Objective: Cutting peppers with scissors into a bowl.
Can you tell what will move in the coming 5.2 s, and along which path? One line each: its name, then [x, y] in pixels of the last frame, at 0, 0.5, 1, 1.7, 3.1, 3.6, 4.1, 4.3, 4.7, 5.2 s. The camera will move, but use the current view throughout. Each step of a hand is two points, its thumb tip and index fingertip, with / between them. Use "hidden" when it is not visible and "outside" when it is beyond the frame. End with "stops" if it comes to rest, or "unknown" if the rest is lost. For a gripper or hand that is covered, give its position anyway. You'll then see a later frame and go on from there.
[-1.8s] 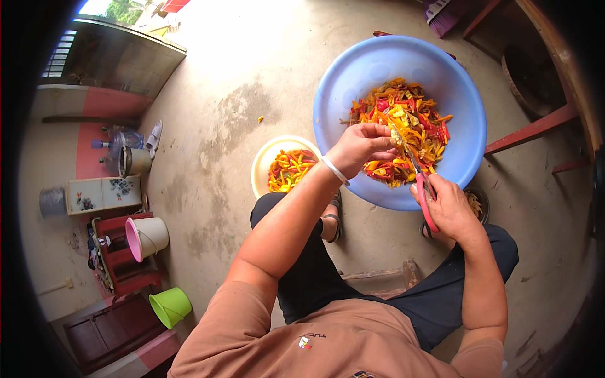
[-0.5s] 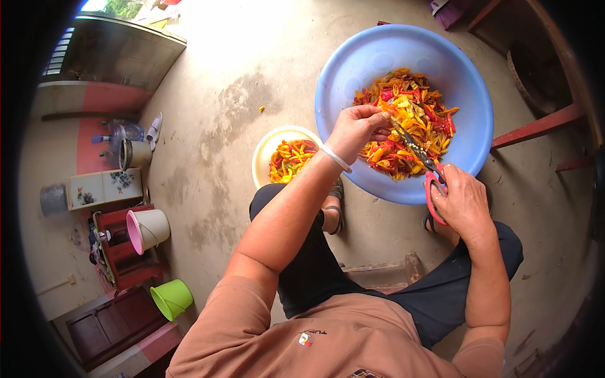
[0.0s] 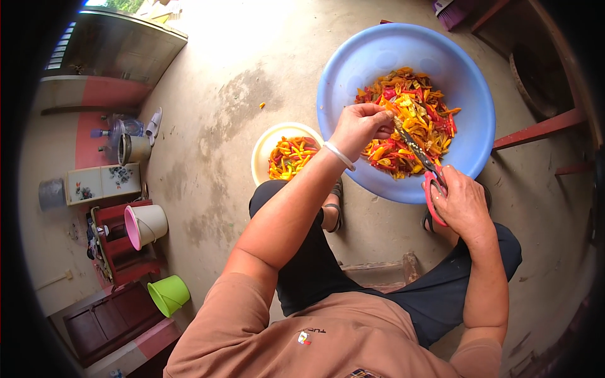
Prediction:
red-handled scissors: [429, 165] [432, 168] [435, 163] [507, 236] [457, 141] [444, 135] [459, 112] [468, 138] [455, 111] [435, 106]
left hand: [389, 111]/[392, 117] [389, 115]/[395, 120] [397, 117]/[402, 124] [394, 119]/[395, 117] [405, 130]/[408, 120] [366, 125]/[369, 122] [387, 59]/[403, 65] [392, 127]/[394, 108] [294, 198]/[283, 199] [294, 186]/[296, 188]
right hand: [433, 185]/[445, 180] [433, 184]/[449, 187] [432, 179]/[448, 180] [501, 242]/[505, 257] [449, 142]/[445, 163] [432, 135]/[454, 150] [450, 123]/[465, 144] [460, 145]/[473, 163] [449, 120]/[449, 129] [426, 113]/[427, 115]

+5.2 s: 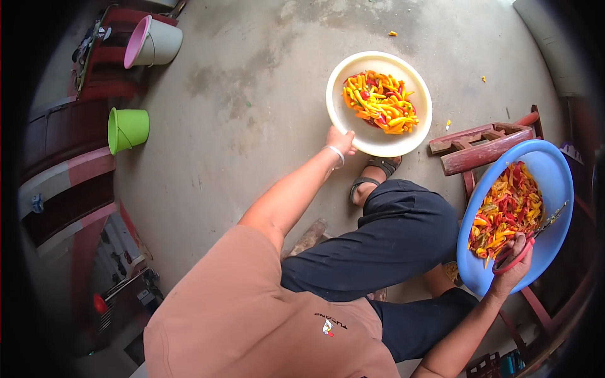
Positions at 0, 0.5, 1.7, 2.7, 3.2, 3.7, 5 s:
red-handled scissors: [529, 241] [526, 245] [505, 237] [519, 250] [504, 259] [499, 257] [492, 243]
red pepper: hidden hidden [382, 100] [501, 251] [504, 234] [505, 229] [502, 225]
left hand: [353, 130]/[351, 132] [373, 119]/[371, 116] [383, 110]/[378, 98] [493, 262]/[500, 248] [494, 243]/[503, 229] [495, 243]/[500, 227] [499, 237]/[502, 217]
right hand: [522, 236]/[519, 234] [517, 242]/[514, 238] [493, 239]/[495, 241] [512, 253]/[506, 257] [495, 266]/[495, 271] [492, 263]/[484, 270] [489, 252]/[481, 258]

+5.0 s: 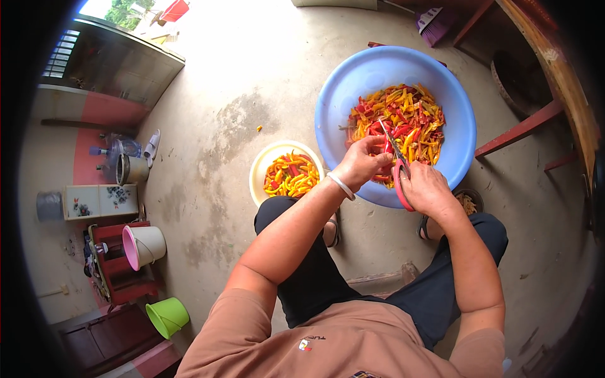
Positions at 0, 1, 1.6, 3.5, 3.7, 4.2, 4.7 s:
red-handled scissors: [399, 163] [397, 162] [408, 164] [411, 168] [412, 168] [411, 170] [409, 164]
red pepper: [389, 146] [385, 139] [374, 123] [381, 125] [380, 124] [387, 129] [372, 119]
left hand: [392, 154]/[387, 141] [390, 148]/[388, 136] [377, 129]/[375, 119] [385, 131]/[385, 127] [382, 131]/[383, 127] [383, 134]/[386, 130] [371, 126]/[372, 123]
right hand: [399, 170]/[413, 179] [397, 172]/[412, 180] [402, 176]/[420, 176] [410, 183]/[425, 184] [410, 182]/[425, 182] [409, 181]/[421, 186] [409, 181]/[424, 171]

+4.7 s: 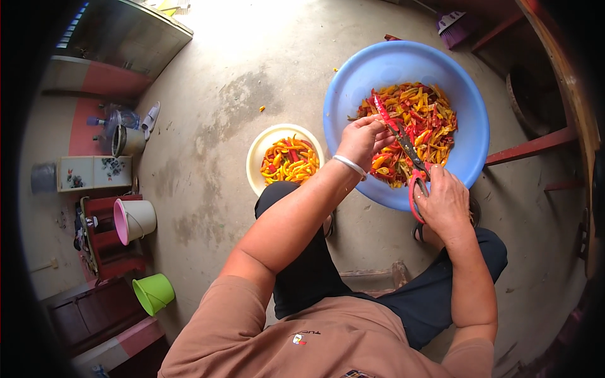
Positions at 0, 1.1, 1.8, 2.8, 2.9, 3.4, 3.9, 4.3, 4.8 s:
red-handled scissors: [418, 166] [416, 164] [417, 165] [422, 166] [422, 164] [433, 180] [441, 179] [465, 171] [481, 246]
red pepper: [386, 114] [396, 114] [384, 111] [386, 120] [386, 122] [399, 139] [408, 148] [405, 142] [394, 135]
left hand: [383, 121]/[385, 117] [390, 119]/[388, 115] [383, 116]/[379, 116] [382, 120]/[381, 124] [382, 121]/[382, 125] [398, 140]/[394, 144] [402, 148]/[397, 148] [396, 152]/[389, 151] [389, 135]/[386, 136]
right hand: [416, 183]/[433, 175] [410, 174]/[412, 188] [418, 183]/[432, 177] [422, 183]/[435, 174] [426, 184]/[437, 171] [439, 200]/[453, 185] [442, 201]/[457, 194] [456, 182]/[469, 185] [478, 253]/[485, 259]

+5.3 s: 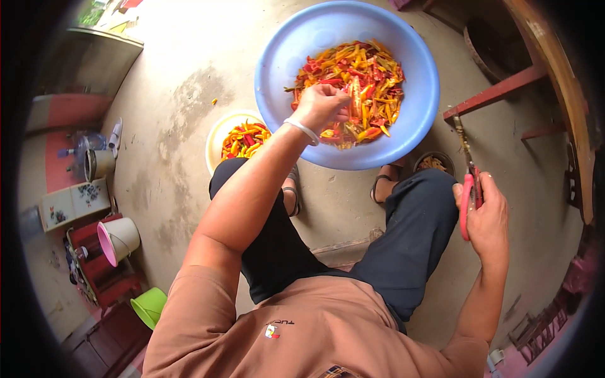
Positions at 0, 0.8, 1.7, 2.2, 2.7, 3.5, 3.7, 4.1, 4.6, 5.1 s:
red-handled scissors: [470, 170] [396, 130] [405, 124] [472, 186] [477, 181] [374, 110] [367, 112] [364, 115] [366, 111] [363, 118]
red pepper: [355, 97] [357, 87] [370, 103] [356, 95] [347, 96] [340, 79] [345, 81] [340, 78] [338, 78] hidden
left hand: [349, 98]/[344, 100] [351, 87]/[346, 91] [361, 106]/[356, 107] [347, 98]/[344, 99] [337, 95]/[336, 94] [327, 82]/[328, 77] [335, 81]/[331, 74] [332, 81]/[327, 72] [335, 78]/[326, 65] [330, 77]/[321, 61]
right hand: [458, 186]/[477, 191] [394, 149]/[417, 148] [399, 137]/[420, 139] [469, 193]/[479, 200] [471, 186]/[474, 197] [367, 117]/[372, 139] [360, 113]/[365, 136] [360, 117]/[363, 140] [360, 118]/[368, 139] [355, 120]/[360, 140]

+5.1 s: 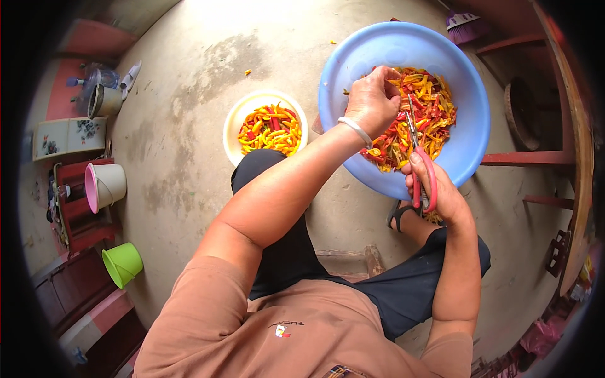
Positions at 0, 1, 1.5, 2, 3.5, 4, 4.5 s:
red-handled scissors: [418, 151] [442, 130] [434, 129] [417, 127] [420, 152] [417, 150] [412, 152]
long red pepper: hidden hidden hidden [263, 123] [393, 131] [396, 139] [392, 136]
left hand: [395, 98]/[392, 78] [308, 60]/[324, 62] [280, 126]/[280, 129] [263, 122]/[263, 121] [391, 147]/[392, 115] [403, 146]/[399, 123] [396, 145]/[396, 121]
right hand: [412, 153]/[405, 170] [435, 133]/[433, 149] [429, 135]/[427, 147] [410, 136]/[410, 146] [415, 163]/[423, 176] [413, 159]/[420, 173] [406, 160]/[415, 175]

